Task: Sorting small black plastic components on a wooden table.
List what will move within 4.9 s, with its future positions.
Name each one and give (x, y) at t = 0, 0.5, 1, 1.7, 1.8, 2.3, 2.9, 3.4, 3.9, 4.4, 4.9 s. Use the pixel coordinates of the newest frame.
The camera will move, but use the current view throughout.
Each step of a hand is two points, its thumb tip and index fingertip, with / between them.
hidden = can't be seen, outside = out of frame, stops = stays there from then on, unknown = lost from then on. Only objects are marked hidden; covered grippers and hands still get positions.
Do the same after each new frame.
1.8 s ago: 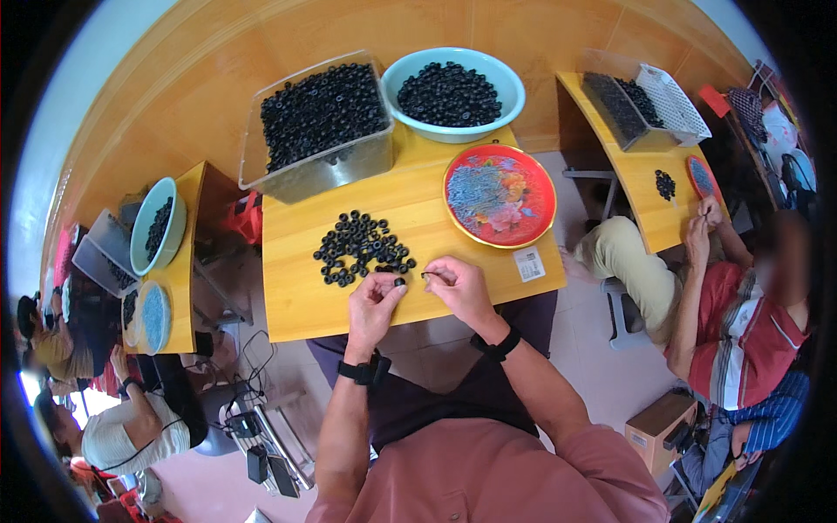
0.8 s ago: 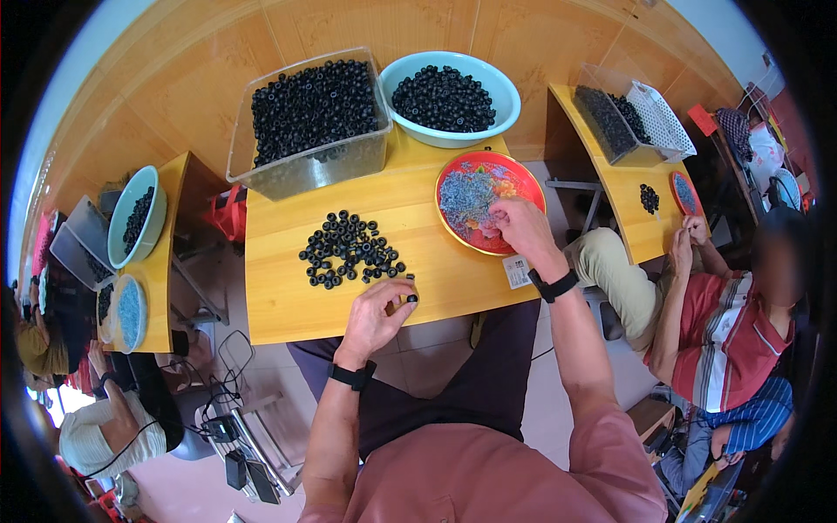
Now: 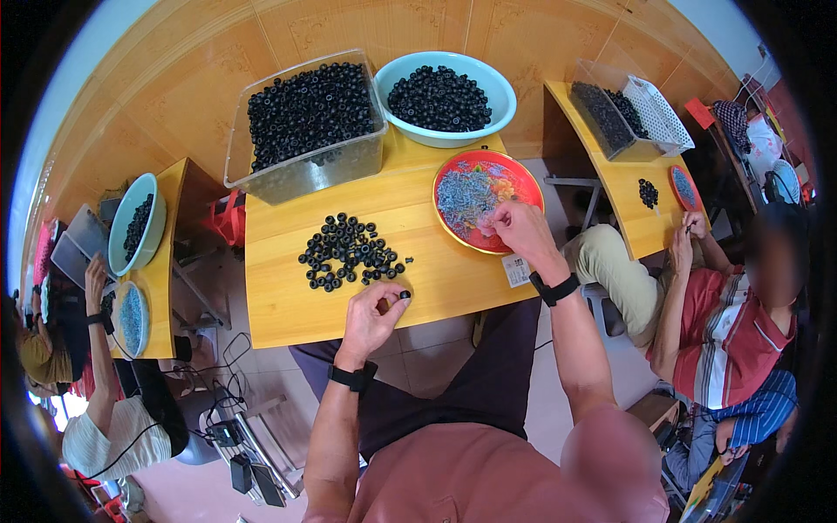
small black plastic plug: (409, 260) (409, 260) (409, 260) (409, 260) (409, 260) (409, 260) (409, 260) (411, 262) (412, 279) (403, 288) hidden
tiny metal spring: hidden (422, 283) (402, 288) (413, 283) (414, 283) (419, 285) hidden hidden hidden hidden hidden
right hand: (502, 221)/(501, 218) (426, 277)/(424, 263) (403, 295)/(407, 284) (418, 285)/(422, 280) (418, 285)/(422, 281) (422, 283)/(425, 282) (410, 289)/(410, 281) (422, 264)/(421, 256) (422, 278)/(418, 272) (414, 287)/(411, 280) (413, 282)/(409, 277)

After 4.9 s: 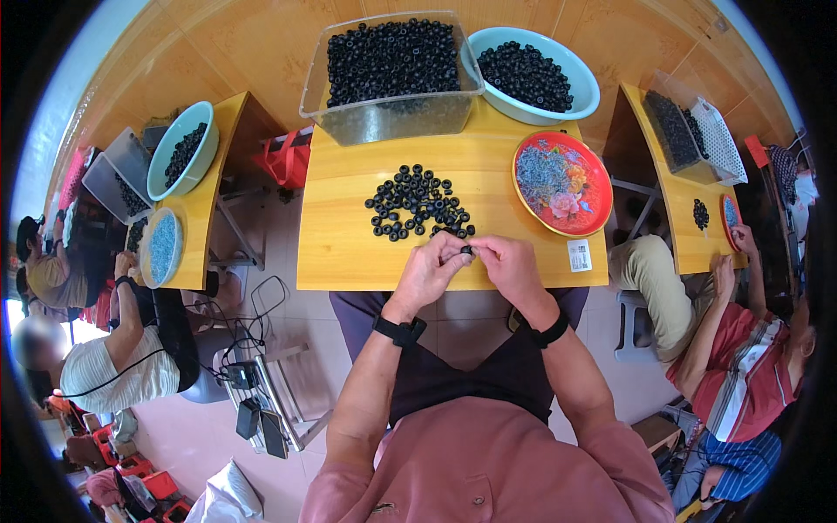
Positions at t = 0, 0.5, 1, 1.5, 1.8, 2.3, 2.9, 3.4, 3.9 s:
black plastic ring: (466, 250) (460, 244) (466, 251) (455, 259) (453, 261) (462, 252) (461, 256) (462, 256) (481, 251)
right hand: (478, 246)/(474, 241) (472, 248)/(466, 237) (469, 252)/(473, 246) (459, 257)/(466, 256) (458, 261)/(465, 259) (468, 255)/(470, 249) (470, 258)/(471, 256) (473, 256)/(474, 254) (482, 257)/(478, 245)

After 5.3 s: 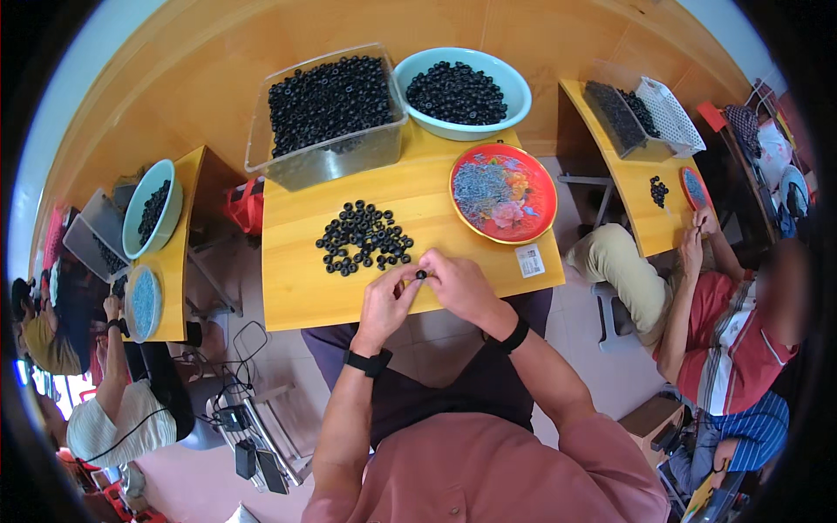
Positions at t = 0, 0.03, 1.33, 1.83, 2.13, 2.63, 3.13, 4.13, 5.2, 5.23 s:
black plastic ring: (421, 275) (421, 276) (414, 281) (414, 281) (413, 275) (408, 268) stops
tiny metal spring: hidden hidden hidden hidden (490, 236) (415, 273) (418, 275) hidden (440, 269) (440, 269)
right hand: (431, 274)/(429, 260) (431, 275)/(429, 261) (520, 206)/(514, 200) (499, 219)/(505, 218) (493, 232)/(490, 223) (420, 273)/(420, 269) (425, 277)/(425, 274) (441, 268)/(450, 259) (448, 270)/(443, 267) (448, 271)/(444, 267)

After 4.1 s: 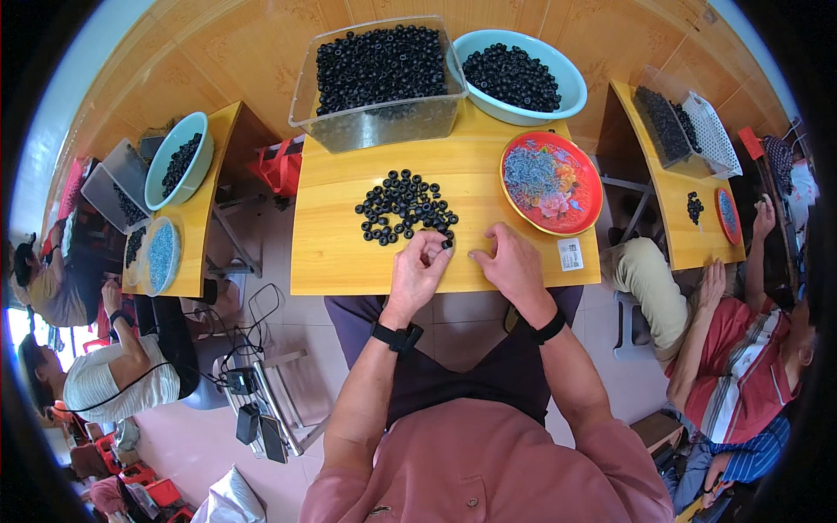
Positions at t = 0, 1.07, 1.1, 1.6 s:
right hand: (481, 250)/(491, 241) (487, 253)/(482, 248) (488, 253)/(483, 249) (472, 249)/(474, 243)

